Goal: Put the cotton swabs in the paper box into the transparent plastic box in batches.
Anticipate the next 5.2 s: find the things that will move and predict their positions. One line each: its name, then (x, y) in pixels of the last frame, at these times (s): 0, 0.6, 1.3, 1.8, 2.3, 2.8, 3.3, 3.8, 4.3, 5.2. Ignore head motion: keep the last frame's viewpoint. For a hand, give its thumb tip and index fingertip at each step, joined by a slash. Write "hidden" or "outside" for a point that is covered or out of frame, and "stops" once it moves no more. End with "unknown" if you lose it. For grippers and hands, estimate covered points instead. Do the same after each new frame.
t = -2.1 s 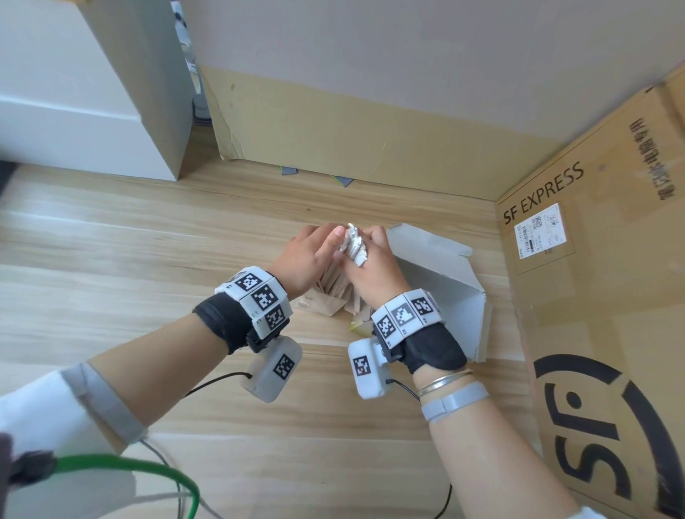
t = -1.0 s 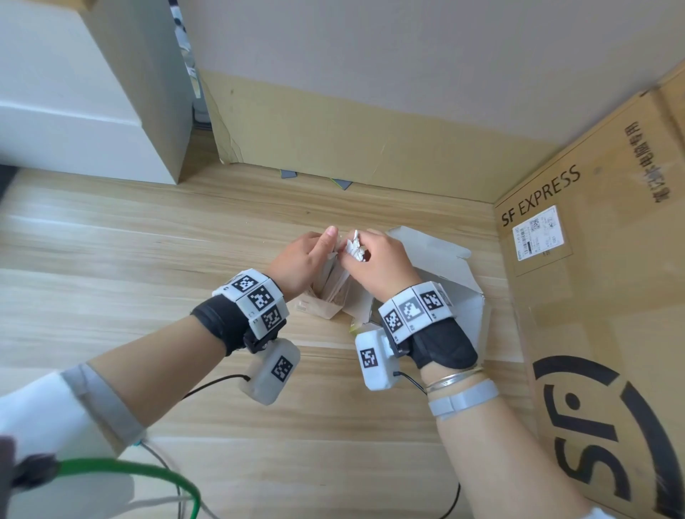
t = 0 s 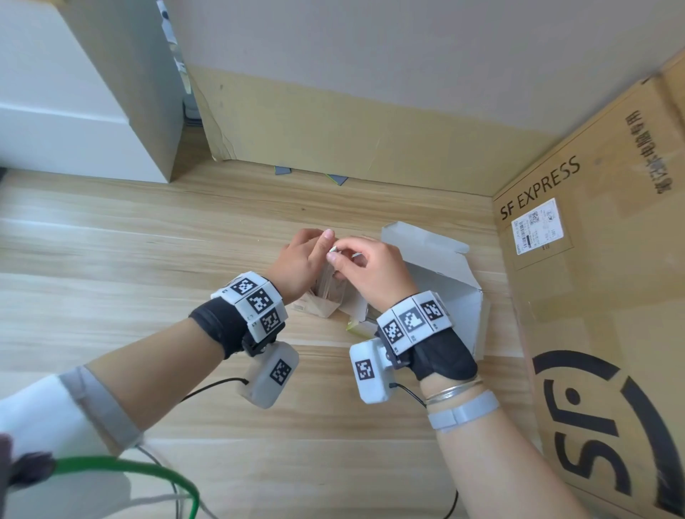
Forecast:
white paper box: (437, 280) (437, 280) (437, 280) (437, 280) (444, 298) (458, 293) (454, 293) (456, 293) (456, 294) (459, 288)
bundle of wrapped cotton swabs: hidden hidden hidden hidden hidden hidden hidden hidden (383, 324) (398, 301)
left hand: (328, 232)/(341, 245) (322, 261)/(333, 245) (326, 246)/(324, 233) (387, 282)/(398, 256) (371, 299)/(382, 244) (377, 298)/(392, 241) (375, 303)/(386, 242) (369, 308)/(385, 242) (374, 307)/(385, 243) (370, 303)/(383, 245)
right hand: (330, 255)/(326, 254) (325, 267)/(328, 262) (336, 248)/(337, 252) (405, 268)/(395, 277) (413, 290)/(405, 295) (407, 298)/(404, 285) (403, 318)/(398, 308) (399, 323)/(401, 315) (395, 327)/(397, 321) (414, 314)/(409, 313)

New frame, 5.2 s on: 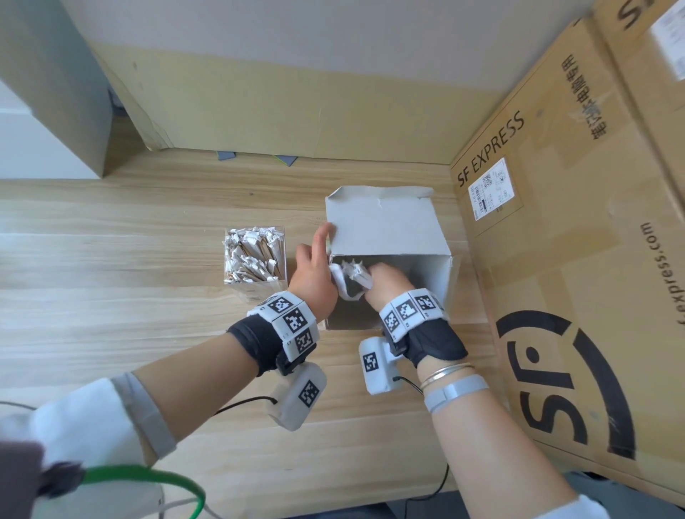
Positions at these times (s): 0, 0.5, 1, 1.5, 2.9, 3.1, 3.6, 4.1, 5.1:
transparent plastic box: (255, 260) (255, 260) (255, 260) (259, 272) (247, 279) (251, 276) (254, 277) (255, 278) (260, 262)
white paper box: (390, 255) (369, 258) (369, 251) stops
bundle of wrapped cotton swabs: (352, 278) (376, 239) (352, 216) (301, 184) (275, 245) (271, 239) (262, 241) (261, 245) hidden
left hand: (317, 282)/(327, 221) (312, 277)/(332, 223) (299, 232)/(302, 201) (265, 252)/(268, 222) (253, 233)/(263, 221) (254, 233)/(261, 220) (249, 232)/(261, 219) (252, 233)/(262, 222) (254, 240)/(254, 210)
right hand: (369, 289)/(364, 289) (347, 255)/(351, 255) (323, 197)/(337, 227) (272, 144)/(293, 183) (253, 254)/(254, 246) (250, 244)/(264, 239) (264, 255)/(264, 261) (280, 288)/(275, 283) (280, 260)/(281, 233)

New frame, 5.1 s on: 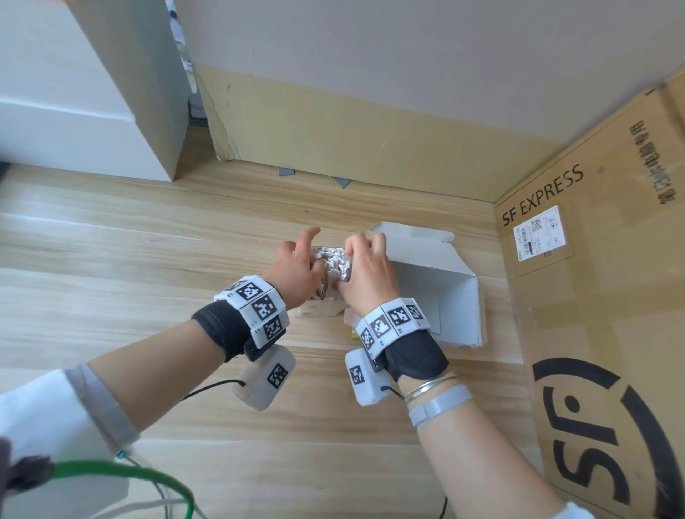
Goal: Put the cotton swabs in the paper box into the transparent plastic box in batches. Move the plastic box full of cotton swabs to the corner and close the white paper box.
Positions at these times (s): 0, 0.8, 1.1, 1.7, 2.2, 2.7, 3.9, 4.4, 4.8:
transparent plastic box: (327, 282) (321, 216) (315, 183) (316, 179) (300, 179) stops
white paper box: (430, 287) (430, 287) (430, 287) (430, 287) (430, 287) (430, 287) (355, 286) (356, 286) (350, 285)
left hand: (319, 259)/(319, 230) (315, 190)/(302, 143) (303, 161)/(296, 124) (307, 161)/(301, 135) (328, 166)/(326, 132) (369, 217)/(366, 185) (301, 278)/(315, 237) (297, 277)/(310, 233) (303, 265)/(305, 223)
right hand: (339, 281)/(344, 255) (339, 198)/(341, 175) (334, 171)/(335, 151) (327, 164)/(322, 159) (347, 172)/(333, 178) (379, 213)/(364, 218) (408, 272)/(416, 247) (421, 268)/(423, 241) (403, 261)/(405, 247)

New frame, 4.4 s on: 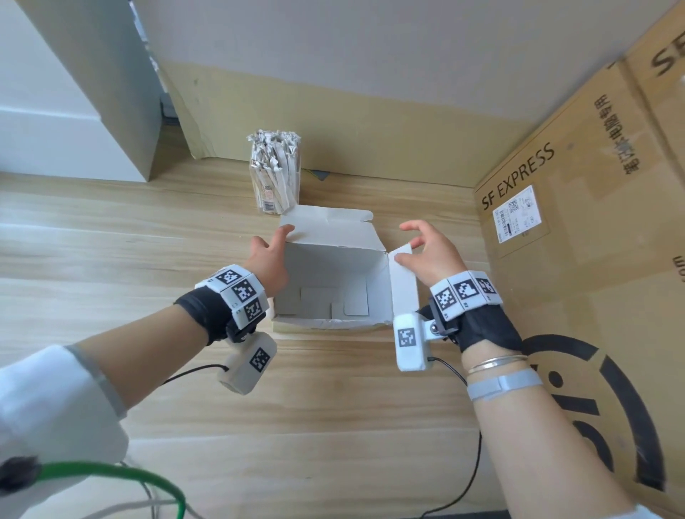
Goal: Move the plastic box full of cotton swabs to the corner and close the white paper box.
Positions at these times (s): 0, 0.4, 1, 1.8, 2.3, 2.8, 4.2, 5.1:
white paper box: (334, 274) (328, 273) (329, 270) (343, 286) (350, 289) (345, 286) (349, 285) (341, 284)
left hand: (276, 269)/(287, 225) (280, 256)/(281, 215) (284, 268)/(282, 219) (278, 243)/(295, 240) (338, 326)/(361, 264) (347, 295)/(327, 236) (345, 310)/(358, 257) (333, 283)/(307, 226)
right hand: (398, 253)/(399, 226) (380, 246)/(381, 233) (385, 243)/(391, 227) (408, 271)/(391, 270) (390, 263)/(380, 256) (373, 268)/(383, 246) (361, 263)/(373, 242) (364, 270)/(405, 235)

